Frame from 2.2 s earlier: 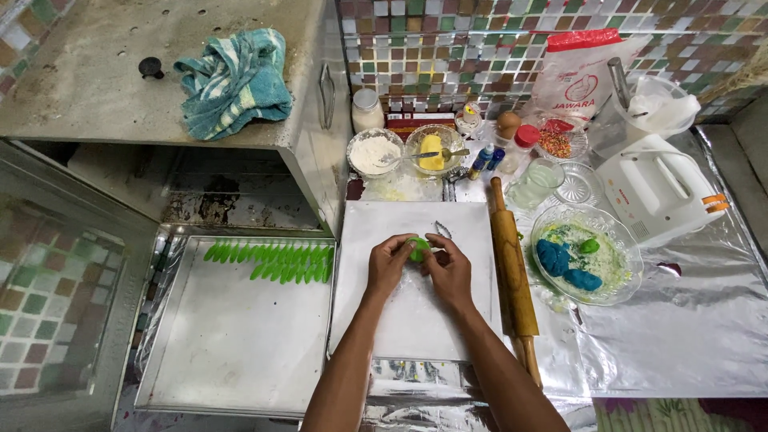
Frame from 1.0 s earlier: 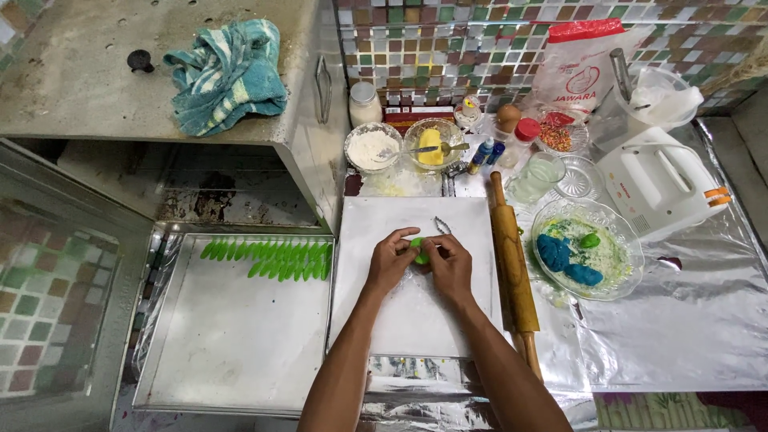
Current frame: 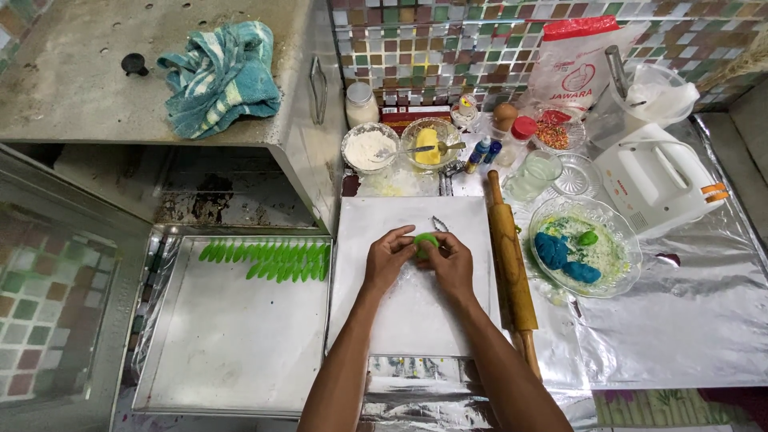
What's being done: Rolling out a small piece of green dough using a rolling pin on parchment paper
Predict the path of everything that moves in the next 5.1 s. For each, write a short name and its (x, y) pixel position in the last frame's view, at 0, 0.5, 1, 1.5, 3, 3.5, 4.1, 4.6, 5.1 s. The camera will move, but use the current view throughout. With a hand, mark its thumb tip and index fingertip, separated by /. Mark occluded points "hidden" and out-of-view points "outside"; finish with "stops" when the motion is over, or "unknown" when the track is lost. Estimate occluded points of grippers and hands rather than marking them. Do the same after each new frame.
leaf-shaped metal cookie cutter: (439, 224) (439, 224) (439, 224) (439, 224) (439, 224) (439, 224) (443, 224) (453, 212) (453, 212)
right hand: (420, 243)/(422, 239) (426, 239)/(422, 241) (420, 248)/(422, 236) (422, 242)/(423, 236) (429, 233)/(426, 235) (428, 243)/(425, 245) (442, 234)/(443, 226) (457, 219)/(457, 212) (500, 226)/(507, 214)

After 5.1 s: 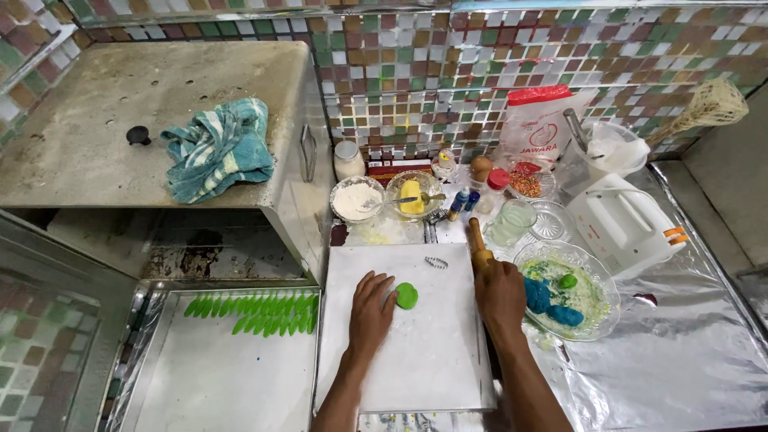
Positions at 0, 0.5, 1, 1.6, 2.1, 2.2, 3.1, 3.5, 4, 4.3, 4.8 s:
wooden rolling pin: (498, 310) (499, 307) (458, 304) (445, 296) (446, 291) (446, 291) (443, 280) (442, 277) (442, 282) (443, 292) (444, 305)
left hand: (395, 292)/(393, 278) (386, 288)/(386, 277) (367, 285)/(355, 268) (376, 280)/(378, 274) (368, 270)/(368, 272) (367, 267)/(368, 269) (366, 249)/(365, 253) (366, 245)/(365, 252) (368, 251)/(366, 240) (368, 262)/(363, 246) (374, 289)/(362, 265)
right hand: (483, 273)/(489, 261) (478, 273)/(495, 256) (418, 298)/(408, 265) (414, 305)/(408, 281) (414, 277)/(417, 271) (414, 275)/(419, 270) (415, 254)/(419, 255) (419, 249)/(420, 251) (420, 257)/(425, 257) (420, 275)/(427, 260) (416, 303)/(423, 281)

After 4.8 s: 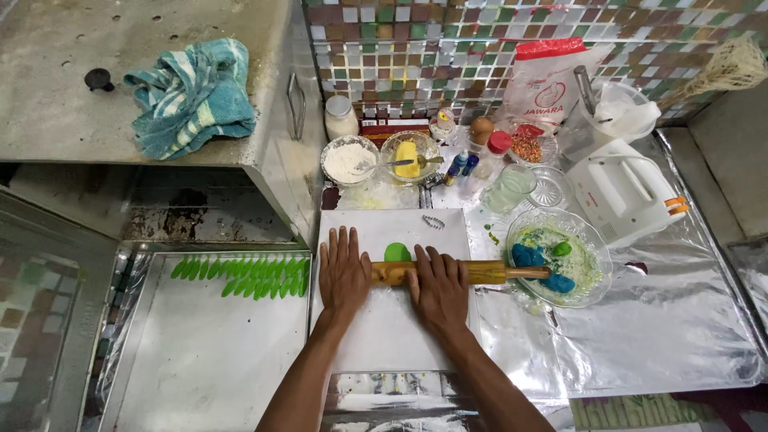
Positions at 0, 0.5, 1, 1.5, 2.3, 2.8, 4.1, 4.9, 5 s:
wooden rolling pin: (438, 272) (436, 255) (435, 244) (434, 247) (435, 258) (434, 247) (431, 233) (432, 249) (432, 253)
left hand: (366, 255)/(354, 230) (367, 233)/(353, 209) (359, 220)/(352, 191) (360, 223)/(353, 198) (364, 239)/(350, 214) (362, 227)/(353, 200) (364, 202)/(365, 204) (360, 224)/(355, 206) (360, 230)/(355, 210)
right hand: (409, 270)/(417, 247) (411, 243)/(416, 230) (404, 217)/(416, 199) (406, 227)/(418, 203) (404, 247)/(414, 232) (405, 226)/(414, 211) (401, 192)/(415, 203) (400, 232)/(417, 208) (399, 239)/(415, 215)

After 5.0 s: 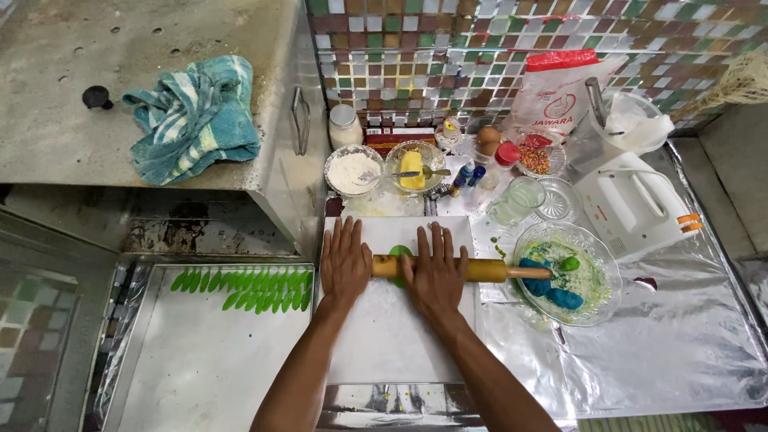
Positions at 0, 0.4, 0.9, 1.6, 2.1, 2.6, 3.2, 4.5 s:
wooden rolling pin: (438, 268) (439, 280) (439, 260) (437, 245) (436, 243) (436, 254) (435, 277) (437, 284)
left hand: (365, 243)/(360, 222) (365, 263)/(358, 238) (368, 235)/(362, 211) (365, 218)/(361, 220) (366, 215)/(361, 221) (364, 223)/(361, 200) (362, 247)/(364, 225) (356, 263)/(347, 246)
right hand: (405, 254)/(421, 229) (401, 285)/(417, 255) (401, 237)/(417, 221) (402, 210)/(417, 222) (402, 204)/(417, 223) (397, 224)/(417, 212) (395, 285)/(406, 254) (399, 299)/(406, 269)

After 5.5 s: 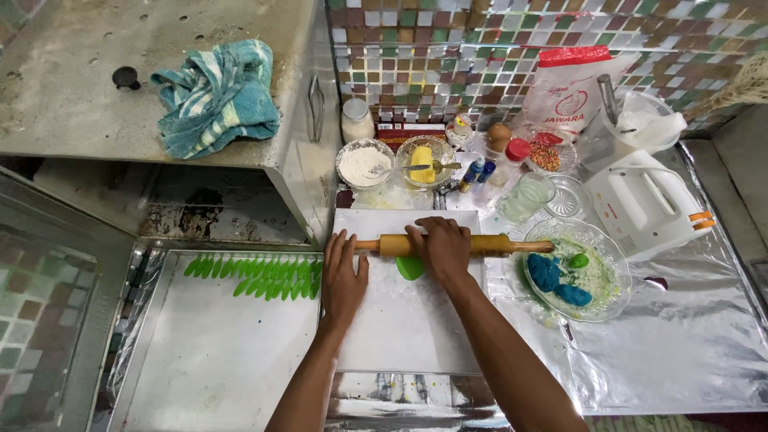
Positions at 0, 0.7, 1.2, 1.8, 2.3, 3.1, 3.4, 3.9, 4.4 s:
wooden rolling pin: (444, 245) (445, 270) (444, 250) (442, 237) (442, 240) (443, 273) (442, 269) (443, 257) (443, 246)
left hand: (361, 256)/(356, 237) (374, 259)/(375, 246) (373, 235)/(373, 226) (373, 212)/(374, 208) (375, 216)/(375, 203) (374, 265)/(374, 241) (374, 258)/(373, 235) (377, 234)/(371, 212) (377, 223)/(369, 201)
right hand: (411, 228)/(416, 223) (404, 284)/(422, 253) (407, 236)/(418, 222) (405, 206)/(420, 196) (402, 211)/(421, 195) (401, 292)/(416, 257) (401, 282)/(416, 248) (405, 252)/(417, 231) (405, 224)/(418, 211)

